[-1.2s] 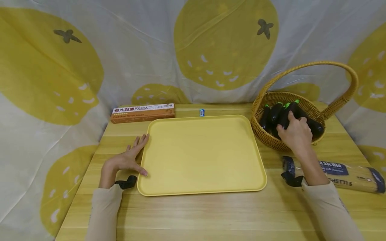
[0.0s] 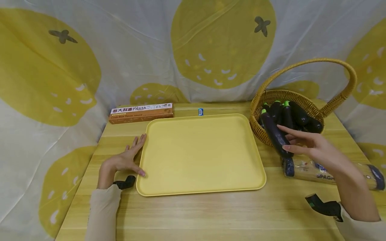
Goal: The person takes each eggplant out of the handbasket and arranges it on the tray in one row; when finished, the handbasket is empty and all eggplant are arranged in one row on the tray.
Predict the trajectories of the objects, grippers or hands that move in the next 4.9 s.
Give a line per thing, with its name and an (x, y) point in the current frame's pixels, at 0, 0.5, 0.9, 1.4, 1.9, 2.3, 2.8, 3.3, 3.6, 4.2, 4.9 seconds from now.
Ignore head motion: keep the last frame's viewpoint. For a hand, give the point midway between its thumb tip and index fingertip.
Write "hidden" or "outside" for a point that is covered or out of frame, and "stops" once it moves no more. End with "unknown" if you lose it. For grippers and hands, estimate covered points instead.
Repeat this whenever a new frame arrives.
dark purple eggplant: (276, 134) (229, 140) (195, 138) (169, 139) (162, 138) (161, 137) (161, 137) (158, 138) stops
right hand: (279, 134) (228, 140) (191, 139) (164, 139) (156, 138) (155, 137) (155, 138) (152, 139) (151, 139) (163, 133) (270, 107)

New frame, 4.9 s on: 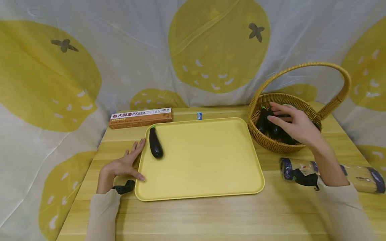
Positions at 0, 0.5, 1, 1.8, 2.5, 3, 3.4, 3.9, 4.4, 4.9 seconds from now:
dark purple eggplant: (295, 117) (295, 117) (295, 117) (296, 118) (294, 119) (292, 120) (293, 127) (268, 142) (218, 144) (185, 139)
right hand: (266, 110) (298, 107) (297, 111) (295, 115) (295, 119) (293, 119) (293, 126) (269, 142) (216, 145) (180, 140)

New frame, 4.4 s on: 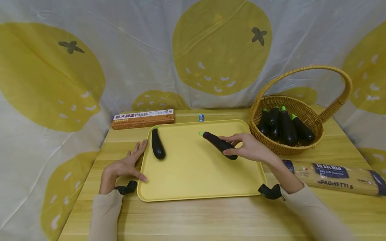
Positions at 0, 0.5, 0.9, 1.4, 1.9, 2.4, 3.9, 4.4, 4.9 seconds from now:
dark purple eggplant: (220, 145) (188, 140) (176, 139) (171, 142) (169, 142) stops
right hand: (218, 146) (183, 141) (171, 141) (165, 142) (162, 143) (161, 143) (197, 131) (245, 122) (276, 120)

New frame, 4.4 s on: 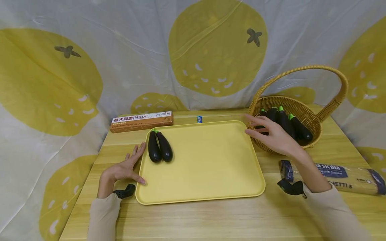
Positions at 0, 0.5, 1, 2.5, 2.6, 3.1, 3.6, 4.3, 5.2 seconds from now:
dark purple eggplant: (285, 121) (285, 121) (285, 127) (282, 125) (282, 125) (280, 123) (278, 122) (284, 124) (251, 144)
right hand: (242, 123) (273, 120) (285, 122) (282, 123) (281, 123) (278, 122) (277, 120) (283, 121) (247, 141)

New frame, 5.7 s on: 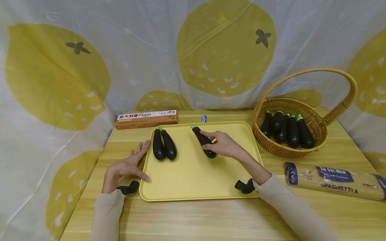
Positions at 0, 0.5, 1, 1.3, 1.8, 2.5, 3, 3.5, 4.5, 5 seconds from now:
dark purple eggplant: (205, 142) (185, 142) (180, 141) (181, 142) stops
right hand: (198, 139) (177, 140) (173, 137) (173, 139) (173, 140) (172, 140) (193, 133) (251, 127) (270, 120) (272, 122)

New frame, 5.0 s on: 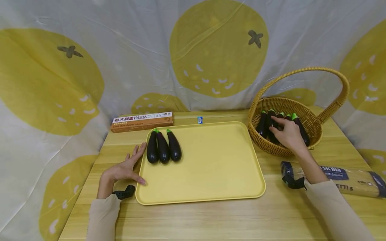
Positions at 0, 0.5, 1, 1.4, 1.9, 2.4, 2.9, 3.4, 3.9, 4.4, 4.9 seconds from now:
dark purple eggplant: (272, 122) (271, 122) (267, 124) (267, 124) (268, 126) (268, 124) (269, 126) (279, 129) (251, 145) (209, 142) (194, 142)
right hand: (267, 121) (265, 120) (265, 124) (264, 123) (266, 124) (266, 124) (265, 124) (279, 128) (251, 141) (207, 139) (189, 140)

